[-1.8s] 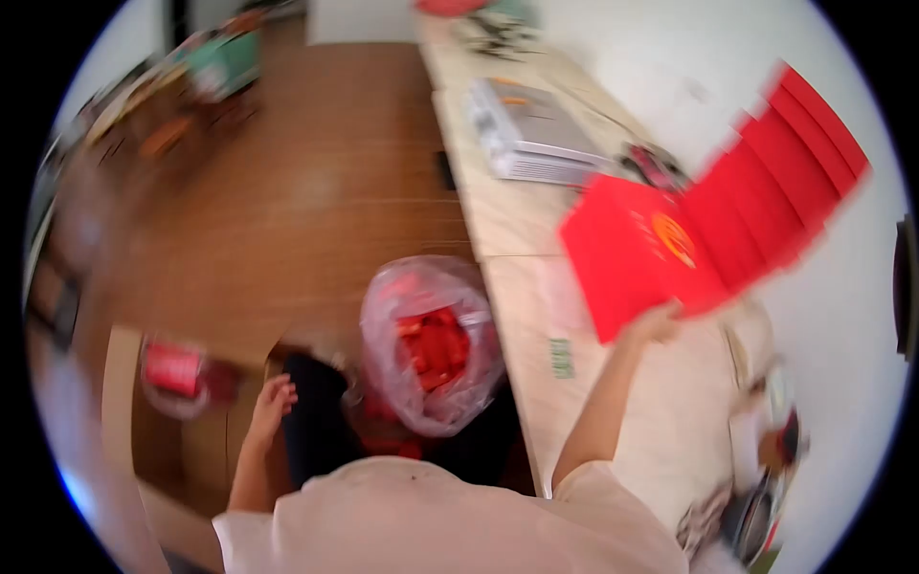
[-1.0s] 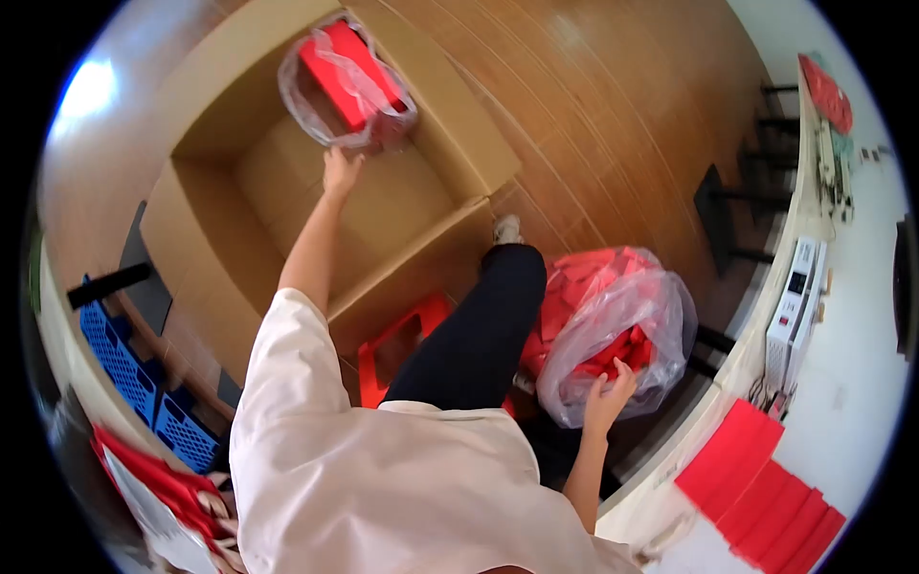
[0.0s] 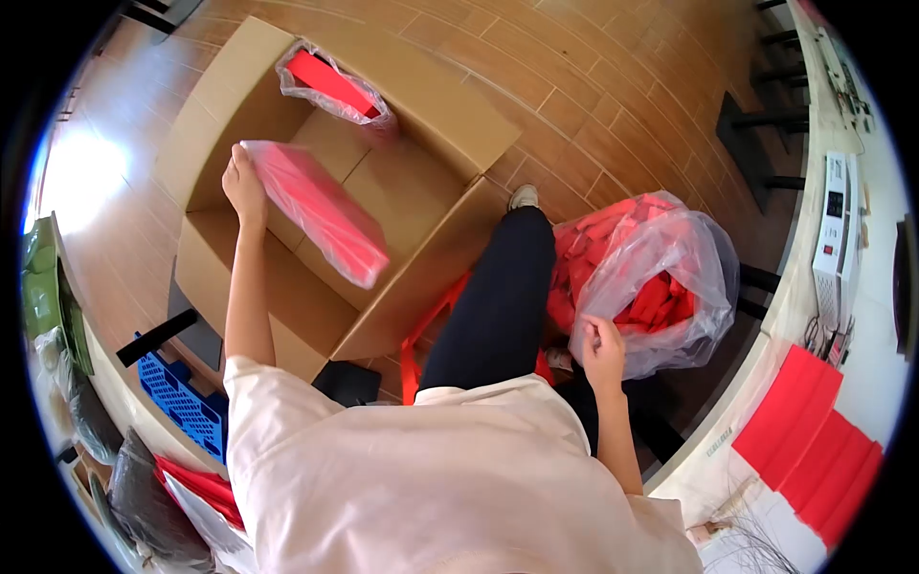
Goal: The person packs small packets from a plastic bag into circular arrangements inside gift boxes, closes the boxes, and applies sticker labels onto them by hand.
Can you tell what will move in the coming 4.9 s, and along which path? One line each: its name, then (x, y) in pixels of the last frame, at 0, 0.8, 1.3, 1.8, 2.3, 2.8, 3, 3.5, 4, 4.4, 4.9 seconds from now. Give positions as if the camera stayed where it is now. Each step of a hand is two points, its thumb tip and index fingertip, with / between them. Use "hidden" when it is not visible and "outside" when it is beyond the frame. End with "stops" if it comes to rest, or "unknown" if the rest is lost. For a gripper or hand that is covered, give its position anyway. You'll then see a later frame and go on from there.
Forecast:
red gift box: (323, 215) (718, 548) (661, 451) (627, 442) (720, 458) (712, 494) (688, 509) (665, 513) (668, 507) (668, 514) (655, 540)
clear plastic wrapping bag: (313, 208) (747, 519) (690, 414) (656, 419) (699, 445) (702, 566) outside outside outside outside outside
right hand: (587, 328)/(587, 317) (739, 495)/(774, 410) (740, 482)/(740, 445) (780, 466)/(788, 421) (745, 513)/(748, 505) outside outside outside outside outside outside/(600, 572)

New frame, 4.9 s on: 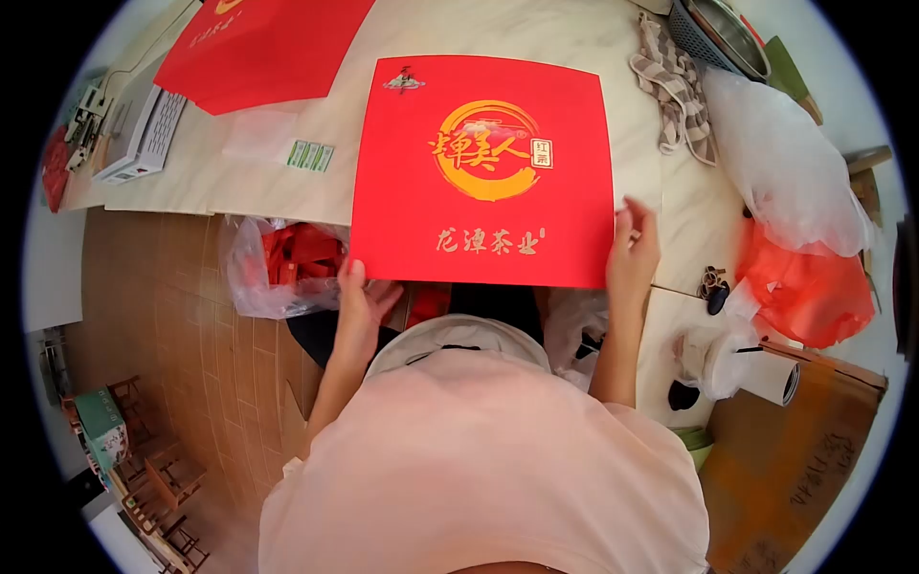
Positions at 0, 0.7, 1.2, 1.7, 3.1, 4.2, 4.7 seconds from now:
red gift box: (484, 169) (612, 89) (515, 144) (488, 151) stops
white sheet of green stickers: (276, 141) (276, 141) (272, 159) (259, 210) (231, 227) (403, 123) (410, 118)
green sticker label: (324, 158) (324, 158) (322, 170) (320, 216) (462, 192) (482, 204) (481, 203)
left hand: (359, 255)/(381, 248) (272, 158)/(239, 159) (268, 172)/(224, 184) (250, 224)/(248, 210) (314, 257)/(244, 232) (431, 201)/(361, 159) (431, 199)/(361, 155)
right hand: (624, 211)/(625, 201) (738, 176)/(736, 155) (598, 205)/(573, 197) (440, 275)/(434, 259) (467, 194)/(470, 189) (494, 190)/(494, 189) (492, 188)/(496, 188)

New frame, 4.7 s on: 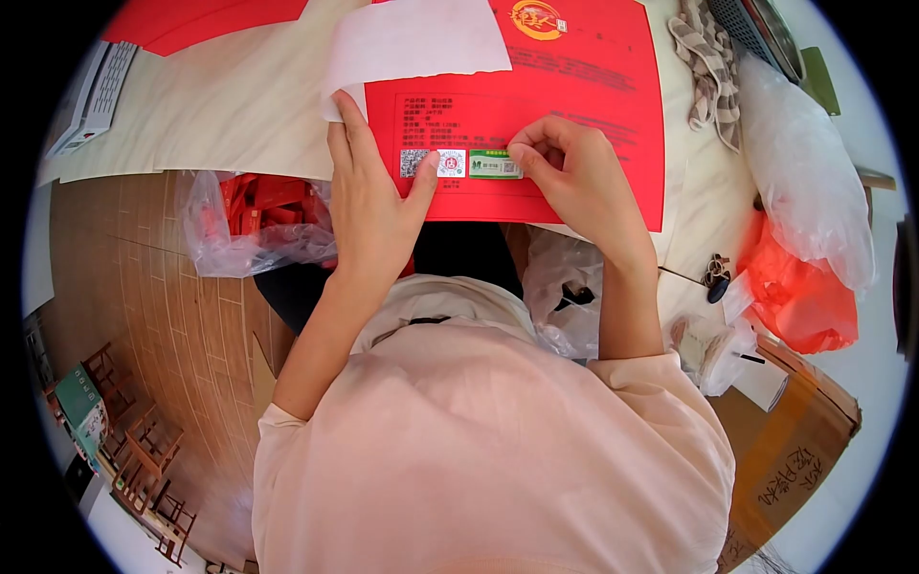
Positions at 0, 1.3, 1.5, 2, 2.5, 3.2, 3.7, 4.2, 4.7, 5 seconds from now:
red gift box: (524, 103) (509, 86) (514, 86) (455, 79) (475, 117) (728, 79) (523, 154) (510, 158) (500, 149) (503, 143)
white sheet of green stickers: (409, 46) (211, 104) (197, 106) (188, 117) stops
left hand: (433, 156)/(338, 93) (183, 121)/(202, 124) (177, 142)/(205, 136) (291, 191)/(296, 162) (315, 286)/(332, 255) (403, 256)/(419, 204) (345, 233)/(374, 203) (324, 217)/(357, 198) (298, 237)/(347, 215) (278, 227)/(337, 210)
right hand: (518, 149)/(520, 149) (493, 234)/(540, 161) (409, 220)/(389, 171) (429, 75)/(444, 23) (598, 178)/(634, 149) (836, 224)/(843, 224) (583, 295)/(552, 270) (639, 293)/(606, 266) (648, 283)/(608, 261) (655, 281)/(631, 264)

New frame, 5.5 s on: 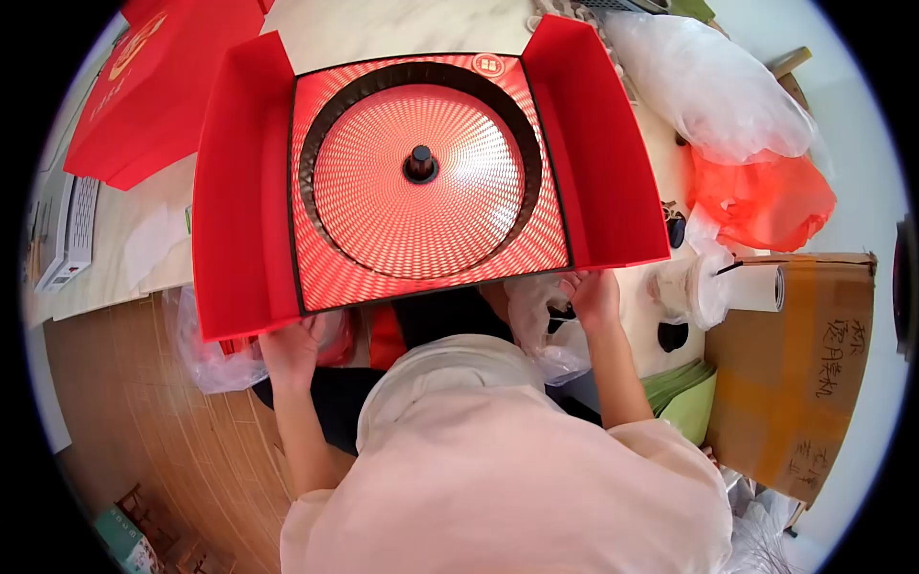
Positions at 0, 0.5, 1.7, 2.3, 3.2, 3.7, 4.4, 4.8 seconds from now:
red gift box: (424, 179) (419, 175) (415, 176) (414, 179) (388, 213) stops
round red badge with white back: (488, 65) (488, 65) hidden (463, 169) (360, 379) (318, 383) (315, 386) (318, 377)
left hand: (260, 310)/(285, 284) (215, 336)/(223, 314) (381, 265)/(349, 230) (338, 175)/(306, 145) (340, 387)/(344, 388) (303, 394)/(315, 389) (302, 388)/(312, 395) (310, 380)/(317, 392)
right hand: (602, 250)/(578, 250) (537, 95)/(537, 76) (503, 138)/(511, 122) (474, 164)/(477, 159) (386, 390)/(360, 392) (329, 380)/(316, 369) (329, 392)/(317, 387) (331, 380)/(320, 380)

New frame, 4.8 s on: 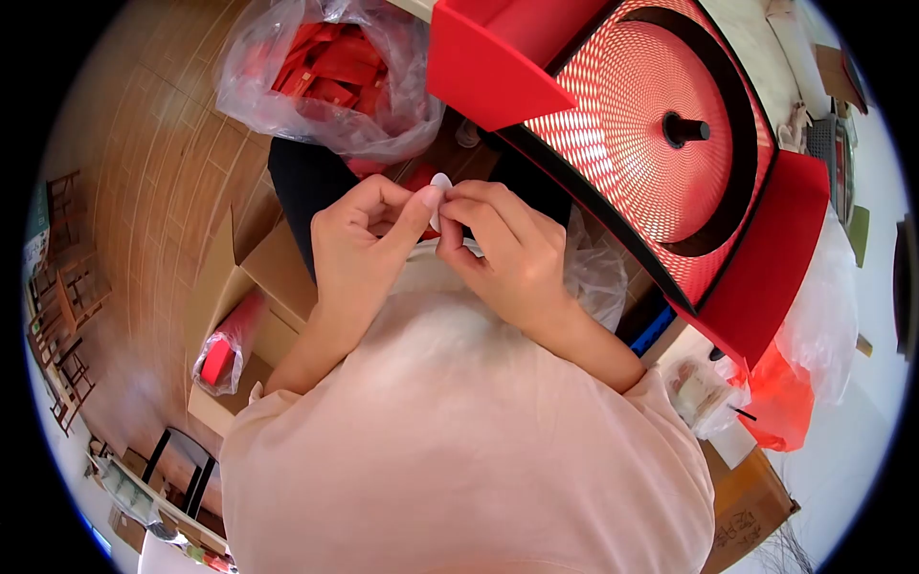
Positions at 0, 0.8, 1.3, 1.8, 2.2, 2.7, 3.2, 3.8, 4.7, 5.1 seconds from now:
round red badge with white back: (439, 198) (469, 223) (465, 185) (468, 170) (463, 179) (461, 171) (458, 171) (449, 170) (437, 173) (444, 169)
left hand: (428, 193)/(418, 212) (451, 214)/(443, 227) (438, 185)/(445, 196) (455, 202)/(446, 196) (452, 210)/(443, 201) (446, 205)/(439, 174) (449, 208)/(446, 175) (446, 214)/(435, 177) (429, 208)/(418, 171) (422, 198)/(425, 171)
right hand: (455, 215)/(458, 209) (479, 239)/(488, 230) (482, 239)/(482, 211) (484, 205)/(494, 188) (480, 202)/(490, 185) (470, 198)/(484, 180) (472, 188)/(475, 171) (461, 183)/(470, 169) (453, 191)/(464, 176) (444, 188)/(453, 178)

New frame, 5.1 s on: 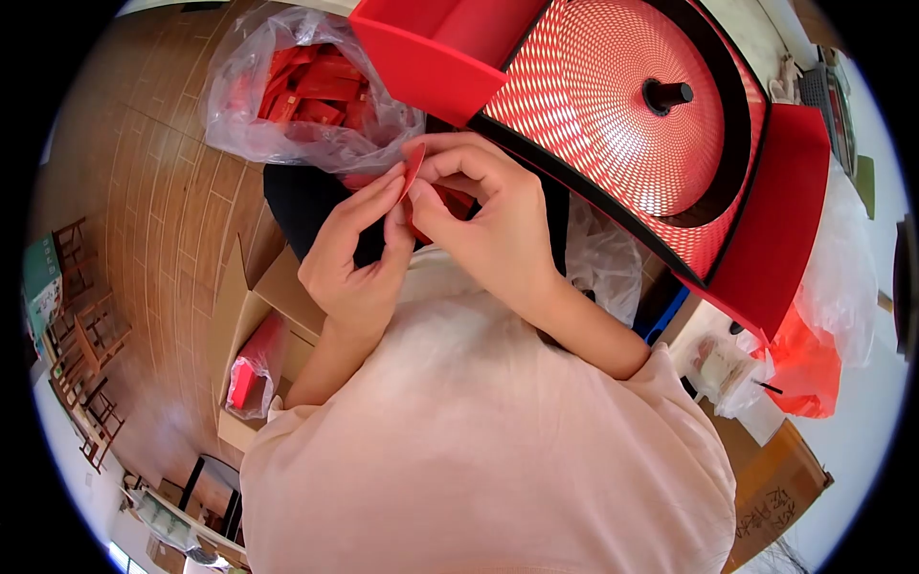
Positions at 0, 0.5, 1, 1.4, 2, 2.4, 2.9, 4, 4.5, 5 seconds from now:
round red badge with white back: (412, 172) (408, 173) (386, 159) (479, 179) (529, 204) (517, 210) (523, 212) (528, 211) (537, 213) (608, 275)
small white tape backing strip: hidden (412, 180) (481, 208) (580, 306) hidden hidden hidden hidden hidden hidden
left hand: (396, 204)/(393, 177) (393, 203)/(387, 174) (359, 171)/(368, 158) (460, 178)/(464, 172) (522, 196)/(516, 194) (506, 209)/(505, 201) (516, 211)/(510, 206) (519, 208)/(516, 202) (522, 212)/(517, 204) (586, 246)/(616, 241)
right hand: (413, 191)/(422, 180) (411, 193)/(420, 182) (491, 224)/(500, 218) (583, 302)/(575, 305) (572, 340)/(576, 334) (578, 339)/(582, 334) (582, 330)/(589, 327) (583, 327)/(594, 325) (596, 285)/(598, 283) (643, 242)/(611, 260)

